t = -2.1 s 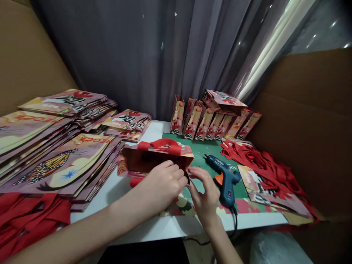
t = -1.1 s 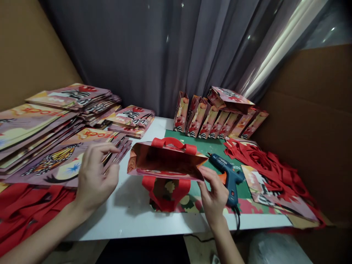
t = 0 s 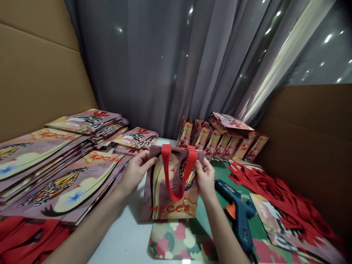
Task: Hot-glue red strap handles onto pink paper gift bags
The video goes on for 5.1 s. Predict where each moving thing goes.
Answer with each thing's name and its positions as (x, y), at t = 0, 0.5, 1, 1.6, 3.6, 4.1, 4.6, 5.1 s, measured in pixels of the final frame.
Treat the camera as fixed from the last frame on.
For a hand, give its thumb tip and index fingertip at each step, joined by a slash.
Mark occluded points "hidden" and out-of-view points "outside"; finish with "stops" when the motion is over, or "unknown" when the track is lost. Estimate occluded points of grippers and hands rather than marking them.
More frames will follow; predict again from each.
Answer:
pink butterfly gift bag: (172, 183) (163, 179) (172, 164) (167, 191) (48, 160) outside (10, 150) (15, 168)
left hand: (159, 158)/(158, 158) (145, 150)/(144, 149) (162, 167)/(161, 164) (150, 158)/(150, 161) (29, 159)/(43, 164) (5, 173)/outside (37, 149)/(22, 141) (64, 158)/(57, 151)
right hand: (196, 159)/(192, 158) (181, 177)/(181, 182) (185, 170)/(185, 173) (183, 186)/(184, 187) (179, 180)/(180, 179) (178, 181)/(178, 181) (175, 182)/(176, 182) (173, 184)/(174, 186)

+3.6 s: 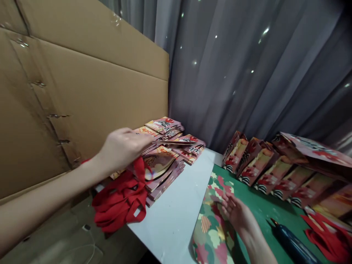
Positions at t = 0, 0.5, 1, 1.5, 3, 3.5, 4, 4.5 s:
pink butterfly gift bag: (162, 144) (135, 135) (138, 134) (135, 144) (143, 142) stops
pink butterfly gift bag: (234, 152) (234, 152) (234, 152) (234, 152) (238, 144) (244, 169) (240, 167) (226, 166)
left hand: (152, 141)/(151, 145) (134, 145)/(130, 146) (144, 136)/(139, 130) (150, 144)/(147, 139) (159, 159)/(162, 150) (203, 203)/(214, 199) (220, 175)/(230, 180) (218, 183)/(220, 187)
right hand: (225, 195)/(226, 195) (224, 195)/(224, 195) (222, 194)/(223, 196) (219, 195)/(219, 198) (236, 154)/(234, 150) (228, 198)/(226, 197) outside unknown

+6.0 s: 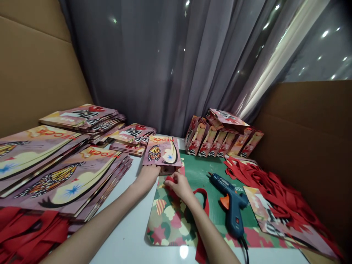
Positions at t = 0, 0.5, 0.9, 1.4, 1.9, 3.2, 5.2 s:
pink butterfly gift bag: (162, 153) (164, 146) (168, 146) (169, 147) (168, 147) (169, 147) (163, 157)
red strap handle: (202, 194) (204, 197) (203, 197) (204, 198) (203, 197) (202, 197) (178, 213)
left hand: (156, 171)/(158, 172) (165, 166)/(160, 165) (163, 167)/(162, 169) (165, 168)/(163, 170) (165, 168)/(164, 169) (166, 169)/(167, 166) (161, 179)/(163, 180)
right hand: (166, 182)/(170, 182) (168, 181)/(167, 182) (171, 173)/(171, 175) (173, 173)/(172, 175) (171, 174)/(171, 176) (173, 171)/(175, 173) (172, 181)/(177, 187)

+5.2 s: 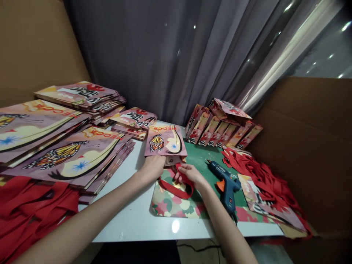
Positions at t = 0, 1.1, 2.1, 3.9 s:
pink butterfly gift bag: (166, 142) (167, 142) (167, 141) (171, 149)
red strap handle: (179, 192) (177, 194) (176, 195) (179, 203)
left hand: (162, 163)/(164, 164) (170, 164)/(168, 162) (171, 164)/(168, 161) (170, 168)/(176, 162)
right hand: (174, 165)/(179, 170) (174, 165)/(172, 171) (177, 160)/(177, 170) (182, 162)/(179, 146)

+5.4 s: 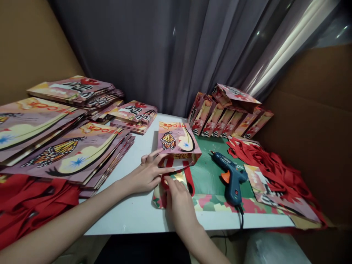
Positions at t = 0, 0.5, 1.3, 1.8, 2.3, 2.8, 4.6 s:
red strap handle: (189, 182) (178, 189) (175, 204) (181, 205) stops
blue hot glue gun: (232, 174) (232, 174) (232, 174) (232, 171) (247, 172) (247, 182) (197, 161)
left hand: (159, 174)/(176, 170) (158, 174)/(176, 170) (157, 176)/(177, 170) (158, 176)/(177, 170) (158, 176)/(176, 170) (157, 177)/(177, 170) (154, 181)/(171, 174)
right hand: (171, 193)/(162, 180) (173, 202)/(166, 187) (184, 183)/(181, 174) (227, 181)/(237, 187) (236, 183)/(238, 179) (237, 205)/(230, 190) (202, 179)/(205, 176)

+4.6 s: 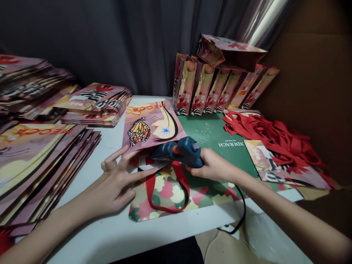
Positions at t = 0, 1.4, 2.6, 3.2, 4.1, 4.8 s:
pink butterfly gift bag: (152, 128) (146, 131) (146, 131) (150, 129) (151, 130) (147, 132)
blue hot glue gun: (180, 153) (187, 151) (191, 156) (168, 158) (183, 155) (193, 151)
right hand: (193, 172)/(196, 168) (211, 164)/(212, 164) (211, 170)/(210, 169) (186, 176)/(182, 164) (197, 171)/(200, 168) (207, 168)/(215, 165)

